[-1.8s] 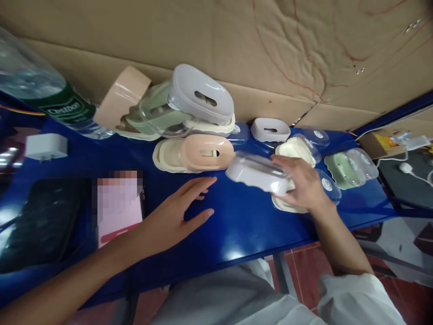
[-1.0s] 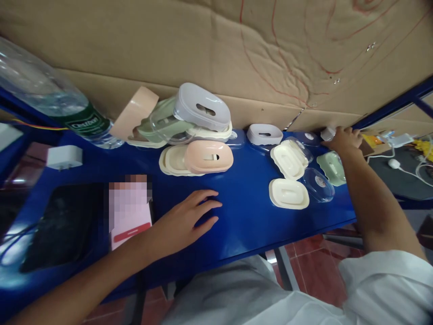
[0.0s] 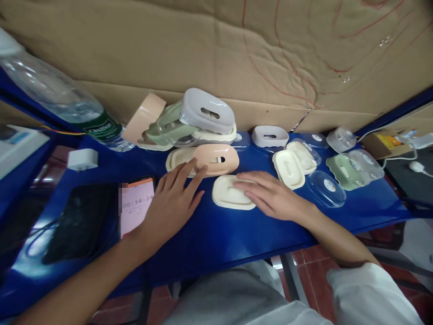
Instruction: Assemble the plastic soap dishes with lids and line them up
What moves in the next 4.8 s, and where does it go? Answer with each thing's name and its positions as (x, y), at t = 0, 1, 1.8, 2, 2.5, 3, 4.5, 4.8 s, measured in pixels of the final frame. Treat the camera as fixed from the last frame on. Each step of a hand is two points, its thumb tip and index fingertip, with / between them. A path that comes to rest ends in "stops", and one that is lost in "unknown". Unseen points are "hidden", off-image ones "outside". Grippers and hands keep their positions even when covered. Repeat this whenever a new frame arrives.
pink slotted soap tray: (216, 160) (225, 185) (225, 188) (227, 189) (228, 189) (222, 190) (316, 145) (305, 151)
clear lid with sticker: (312, 153) (312, 153) (312, 153) (312, 153) (307, 146) (223, 184) (319, 141) (309, 146)
cream soap dish base: (288, 169) (288, 169) (276, 165) (261, 168) stops
left hand: (200, 189)/(207, 171) (212, 208)/(221, 202) (210, 209)/(221, 203) (211, 209)/(220, 204) (211, 208)/(218, 200) (213, 206)/(216, 178) (215, 209)/(222, 196) (216, 214)/(222, 202)
right hand: (249, 198)/(234, 189) (246, 201)/(236, 191) (269, 173)/(271, 150) (279, 167)/(279, 147) (302, 149)/(310, 140) (236, 208)/(223, 184) (318, 150)/(330, 137) (309, 157)/(317, 148)

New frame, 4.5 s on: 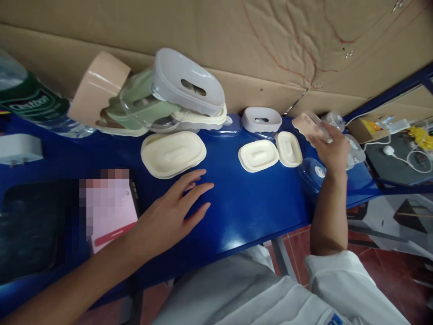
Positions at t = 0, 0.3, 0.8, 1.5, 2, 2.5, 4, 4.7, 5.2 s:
pink slotted soap tray: (311, 129) (300, 135) (298, 138) (298, 138) (298, 138) (298, 138) (289, 130) (306, 125) (310, 129)
clear lid with sticker: (315, 125) (304, 131) (301, 133) (301, 133) (301, 133) (301, 133) hidden (311, 122) (313, 124)
cream soap dish base: (258, 155) (258, 155) (258, 155) (258, 155) (258, 155) (250, 153) (236, 164) stops
clear lid with sticker: (308, 123) (308, 123) (308, 123) (308, 126) (244, 186) (226, 191) (222, 203) stops
cream soap dish base: (176, 153) (176, 153) (176, 153) (176, 153) (175, 149) (185, 156) (179, 166) stops
left hand: (206, 201)/(213, 186) (208, 206)/(214, 193) (208, 207)/(215, 198) (208, 207)/(215, 201) (189, 185)/(192, 165) (181, 184)/(193, 172) (213, 221)/(215, 216) stops
right hand: (311, 135)/(324, 121) (302, 142)/(310, 132) (317, 127)/(311, 122) (303, 136)/(304, 117) (261, 193)/(254, 160) (251, 173)/(244, 163) (278, 138)/(279, 116) (309, 124)/(312, 121) (276, 140)/(273, 123)

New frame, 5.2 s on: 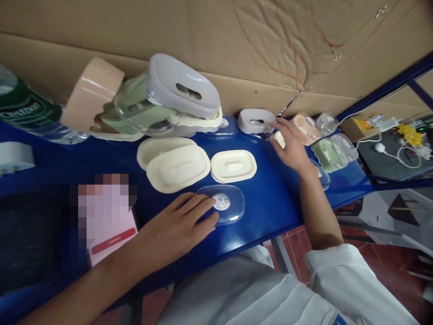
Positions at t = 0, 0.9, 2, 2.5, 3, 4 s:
grey slotted soap tray: (256, 121) (228, 161) (225, 160) (225, 160) (223, 162) (267, 123)
clear lid with sticker: (221, 204) (220, 209) (221, 211) (236, 165) (225, 157) (269, 118)
left hand: (210, 222)/(215, 218) (211, 231)/(214, 223) (215, 233)/(215, 228) unknown
right hand: (271, 142)/(268, 125) (238, 178)/(223, 173) (223, 239)/(204, 202) (236, 192)/(226, 160) (227, 178)/(212, 160) (264, 137)/(268, 111)

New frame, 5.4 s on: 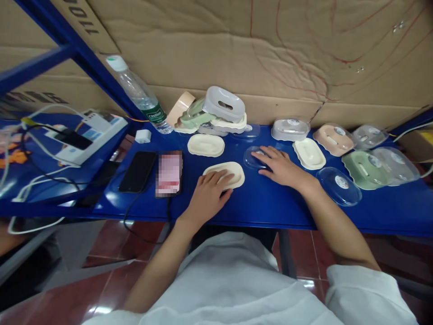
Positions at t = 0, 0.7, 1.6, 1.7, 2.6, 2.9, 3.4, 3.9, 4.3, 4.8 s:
clear lid with sticker: (258, 158) (257, 147) (257, 147) (257, 147) (226, 177) (226, 178) (226, 179) (224, 181) (222, 179) (257, 168)
grey slotted soap tray: (225, 104) (223, 103) (233, 182) (232, 182) (229, 184) (229, 184) (229, 184) (227, 186) (224, 183) (256, 172)
cream soap dish base: (225, 175) (243, 181) hidden hidden hidden hidden hidden hidden hidden hidden
left hand: (228, 188)/(234, 176) (240, 195)/(241, 180) (220, 197)/(224, 186) (221, 198)/(225, 188) (221, 198)/(216, 182) (222, 197)/(219, 179) (220, 198)/(218, 180) (223, 201)/(218, 186) (222, 199)/(216, 185) (220, 195)/(218, 176)
right hand: (260, 170)/(251, 154) (232, 124)/(231, 110) (245, 204)/(230, 195) (244, 205)/(232, 196) (240, 199)/(233, 180) (239, 200)/(231, 181) (237, 202)/(227, 186) (248, 155)/(239, 146) (241, 153)/(237, 146) (263, 187)/(261, 164)

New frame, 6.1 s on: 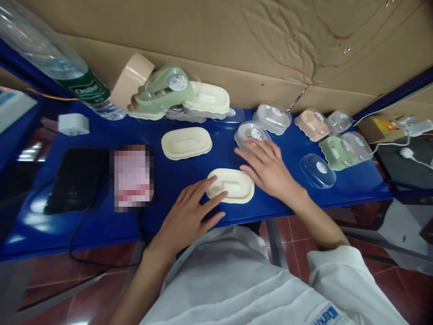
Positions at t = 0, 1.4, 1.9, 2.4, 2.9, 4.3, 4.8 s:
cream soap dish base: (231, 185) (223, 179) (225, 180) (227, 179) (222, 194) hidden hidden
pink slotted soap tray: (131, 80) (131, 80) (122, 93) (194, 128) (221, 177) (219, 182) (239, 183)
clear lid with sticker: (318, 171) (318, 171) (318, 171) (318, 171) (318, 171) (221, 177) (242, 178)
left hand: (219, 211)/(226, 194) (211, 198)/(210, 194) (209, 199)/(211, 195) (210, 196)/(211, 182) (208, 197)/(204, 180) (213, 198)/(197, 167) (216, 203)/(209, 173)
right hand: (242, 169)/(233, 154) (223, 158)/(211, 133) (130, 91)/(127, 87) (206, 152)/(197, 144) (231, 194)/(224, 190) (234, 197)/(221, 180) (248, 199)/(245, 181)

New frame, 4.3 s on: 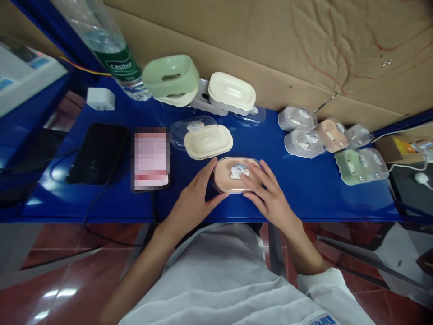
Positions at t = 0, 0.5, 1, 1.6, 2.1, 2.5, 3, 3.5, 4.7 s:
cream soap dish base: (208, 142) (208, 142) (211, 144) (227, 165) (231, 174) (231, 172) hidden hidden hidden
pink slotted soap tray: (237, 177) (253, 181) (333, 174) stops
clear lid with sticker: (238, 172) (256, 177) (337, 170) stops
green slotted soap tray: (170, 78) (170, 78) (170, 78) (170, 78) (162, 67) (212, 107) (231, 166) stops
clear lid with sticker: (189, 131) (189, 131) (189, 131) (189, 131) (189, 131) (189, 131) (189, 131) (189, 131) (221, 124)
left hand: (226, 192)/(217, 159) (229, 197)/(227, 167) (215, 180)/(212, 160) (221, 187)/(224, 185) (218, 189)/(222, 191) (217, 189)/(221, 179) (220, 188)/(223, 171) (217, 183)/(217, 165) (206, 137)/(211, 122)
right hand: (247, 194)/(240, 175) (260, 199)/(261, 181) (285, 185)/(284, 169) (237, 115)/(232, 97) (190, 97)/(180, 73) (237, 137)/(232, 122) (251, 183)/(241, 172) (238, 183)/(231, 171) unknown

